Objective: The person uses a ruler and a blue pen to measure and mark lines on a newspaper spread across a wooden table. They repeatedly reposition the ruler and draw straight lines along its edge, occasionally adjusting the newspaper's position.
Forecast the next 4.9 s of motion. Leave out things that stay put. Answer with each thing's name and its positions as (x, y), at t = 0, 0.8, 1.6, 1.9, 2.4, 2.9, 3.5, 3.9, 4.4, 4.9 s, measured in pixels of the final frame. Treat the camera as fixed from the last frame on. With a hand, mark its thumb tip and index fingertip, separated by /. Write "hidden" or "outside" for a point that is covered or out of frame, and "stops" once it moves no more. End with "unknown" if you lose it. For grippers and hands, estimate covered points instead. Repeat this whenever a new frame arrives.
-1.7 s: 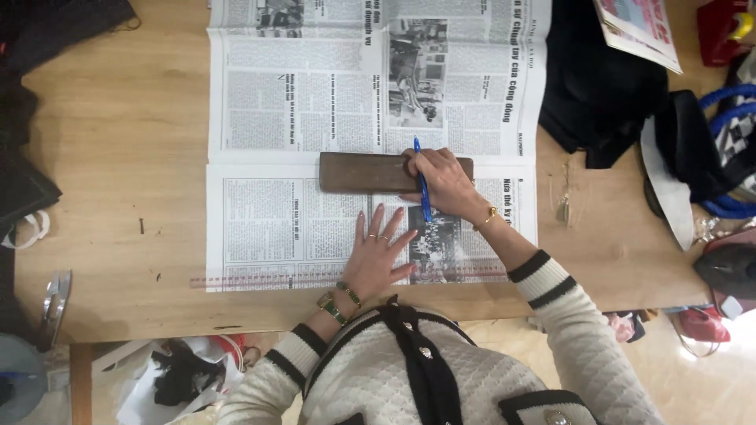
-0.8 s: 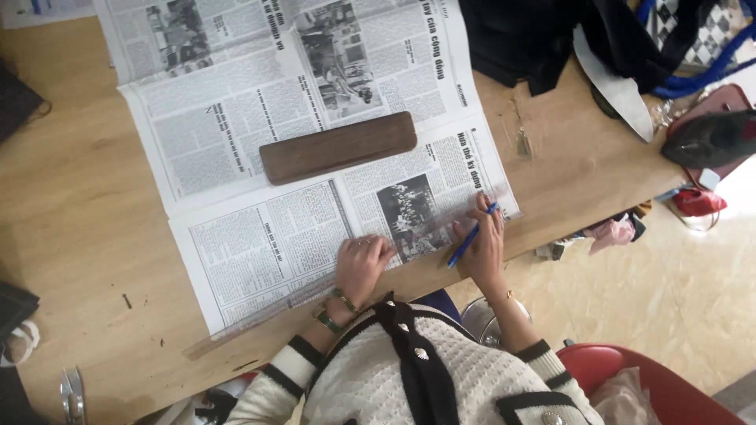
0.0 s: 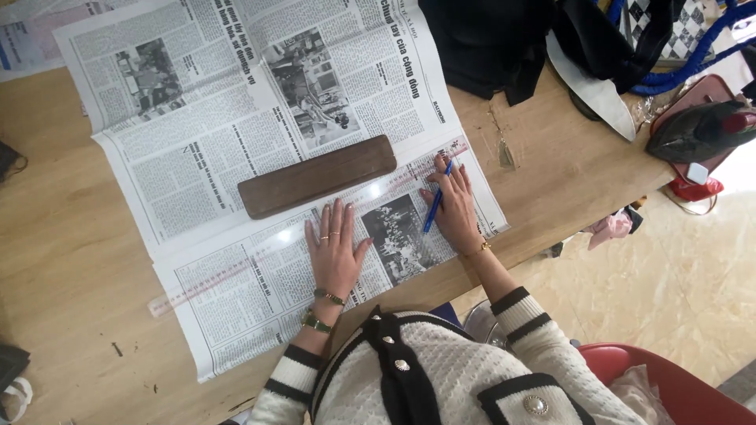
clear ruler with red markings: (310, 227) (308, 217) (307, 218) (307, 219) (309, 217) (310, 217) (310, 215) (326, 205) (315, 210) (311, 215)
blue pen: (438, 197) (436, 196) (450, 163) (441, 171) (437, 174) (436, 173) (447, 161) (426, 180) (200, 269) (196, 274)
left hand: (372, 237)/(351, 205) (371, 231)/(349, 197) (372, 228)/(346, 198) (372, 229)/(347, 199) (372, 229)/(347, 199) (374, 228)/(348, 199) (241, 269)/(212, 261) (183, 270)/(176, 269) stops
right hand: (418, 191)/(427, 182) (418, 190)/(425, 180) (424, 158)/(429, 163) (416, 163)/(422, 171) (412, 169)/(419, 175) (411, 168)/(417, 176) (427, 154)/(429, 165) (404, 160)/(402, 170) (174, 273)/(190, 273) (173, 278)/(185, 278)

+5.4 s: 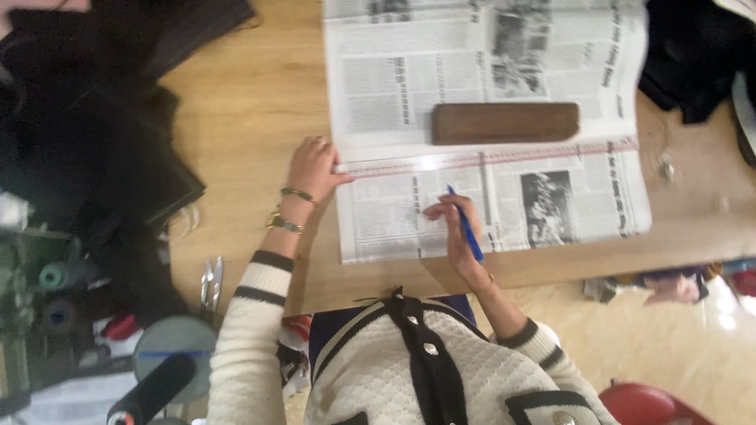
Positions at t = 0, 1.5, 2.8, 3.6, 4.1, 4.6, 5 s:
clear ruler with red markings: (478, 158) (572, 270) (576, 258) (580, 264) (576, 258) (579, 261) (570, 253)
blue pen: (465, 224) (579, 342) (590, 319) (620, 171) (617, 159) (688, 264) (607, 318)
left hand: (351, 180)/(334, 165) (578, 210)/(568, 176) (579, 204)/(568, 170) (573, 208)/(567, 170) (571, 218)/(565, 169) stops
right hand: (453, 204)/(441, 200) (570, 318)/(582, 333) (577, 302)/(587, 312) (610, 162)/(606, 163) (601, 152)/(599, 158) (679, 252)/(668, 248) (585, 309)/(597, 315)

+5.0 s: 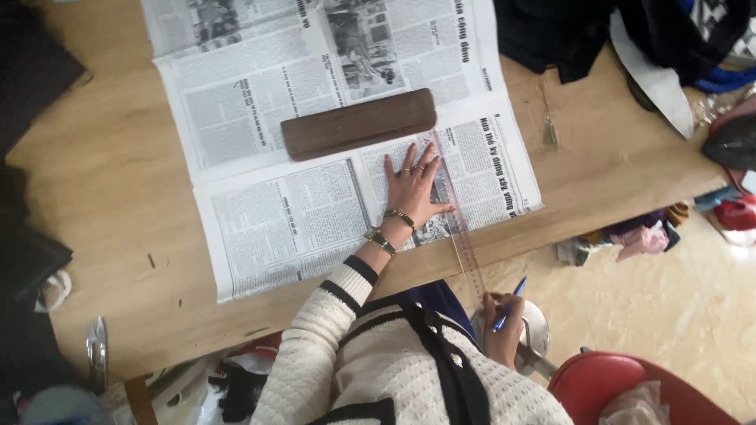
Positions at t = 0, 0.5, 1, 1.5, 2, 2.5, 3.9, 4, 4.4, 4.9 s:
clear ruler with red markings: (463, 244) (515, 212) (462, 145) (384, 225) (381, 225) (370, 231) (497, 219) (527, 220) (577, 230) (569, 226)
blue pen: (509, 305) (587, 265) (548, 174) (434, 209) (419, 198) (407, 213) (514, 185) (546, 187) (612, 216) (610, 223)
left hand: (456, 211)/(438, 156) (433, 217)/(417, 180) (375, 239)/(345, 211) (264, 296)/(225, 289) (258, 305)/(219, 297) (259, 306)/(218, 300) (410, 214)/(369, 194) (427, 202)/(392, 177) (466, 191)/(452, 162) (462, 179)/(456, 148)
right hand: (487, 299)/(500, 303) (558, 257)/(578, 265) (522, 172)/(536, 180) (418, 221)/(424, 214) (395, 220)/(410, 203) (378, 236)/(395, 214) (486, 200)/(501, 194) (517, 199)/(530, 196) (575, 214)/(596, 213) (571, 220)/(594, 216)

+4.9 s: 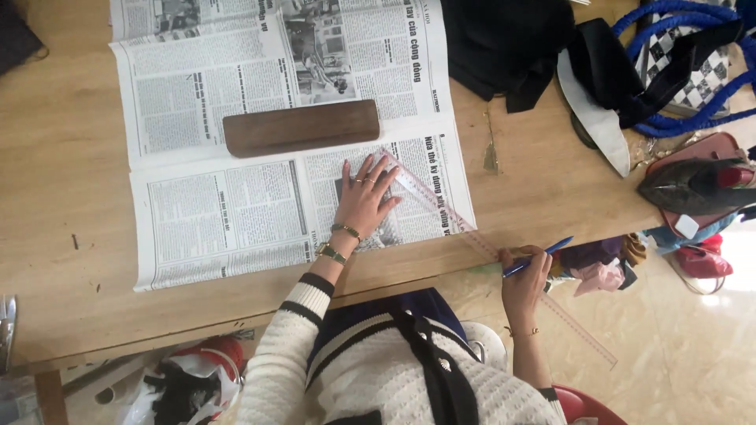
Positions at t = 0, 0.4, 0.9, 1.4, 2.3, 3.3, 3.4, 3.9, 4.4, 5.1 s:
clear ruler with red markings: (499, 256) (494, 255) (488, 255) (487, 252) (485, 248) (487, 248) stops
blue pen: (537, 257) (533, 256) (529, 255) (526, 253) (528, 252) (529, 249) (529, 249) (530, 249) (530, 246) (532, 243)
right hand: (503, 250)/(524, 249) (499, 248)/(520, 247) (494, 247)/(515, 248) (492, 246)/(516, 248) (488, 243)/(516, 245) (490, 242)/(517, 243) (490, 243)/(517, 243) (491, 242)/(518, 242) (491, 238)/(520, 240) (523, 236)/(534, 233)

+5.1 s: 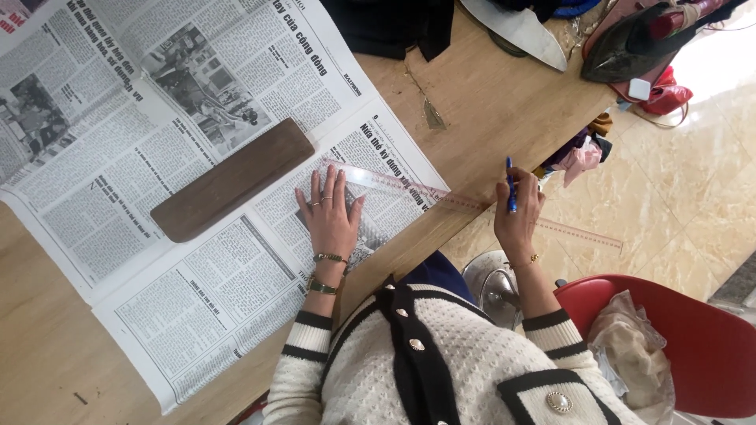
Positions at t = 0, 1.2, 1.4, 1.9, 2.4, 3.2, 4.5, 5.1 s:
blue pen: (510, 185) (509, 180) (511, 183) (517, 186) (413, 158) (341, 146) (473, 184) (478, 186)
left hand: (364, 197)/(343, 172) (362, 197)/(347, 174) (365, 196)/(346, 173) (385, 201)/(354, 172) (390, 214)/(368, 178) (406, 223)/(379, 185) (429, 221)/(404, 191) (422, 222)/(405, 190)
right hand: (499, 183)/(508, 174) (504, 182)/(505, 167) (505, 183)/(508, 170) (516, 182)/(511, 175) (405, 160)/(399, 152) (335, 151)/(335, 144) (466, 188)/(472, 184) (470, 189)/(474, 183)

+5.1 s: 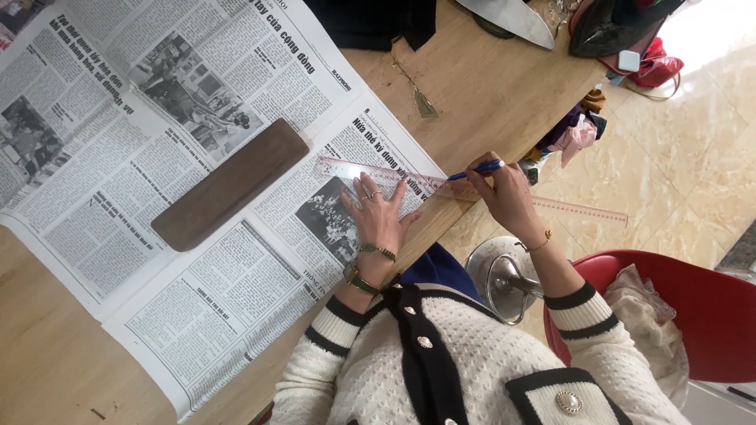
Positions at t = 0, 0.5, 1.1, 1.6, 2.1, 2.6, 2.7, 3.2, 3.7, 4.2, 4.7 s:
blue pen: (475, 171) (478, 168) (476, 165) (479, 167) (477, 169) (440, 166) (406, 159) (358, 148) (527, 182) (507, 205) (495, 203)
left hand: (422, 212)/(402, 182) (415, 212)/(399, 181) (409, 212)/(396, 181) (406, 214)/(396, 180) (409, 212)/(397, 180) (414, 214)/(385, 178) (411, 217)/(385, 179) (411, 215)/(386, 186) (407, 217)/(389, 178) stops
right hand: (467, 175)/(471, 169) (470, 169)/(471, 167) (469, 166)/(472, 164) (471, 167)/(475, 166) (469, 170)/(473, 167) (434, 171)/(437, 163) (397, 163)/(400, 156) (345, 157)/(350, 149) (524, 189)/(521, 173) (500, 205)/(501, 189) (487, 204)/(488, 188)

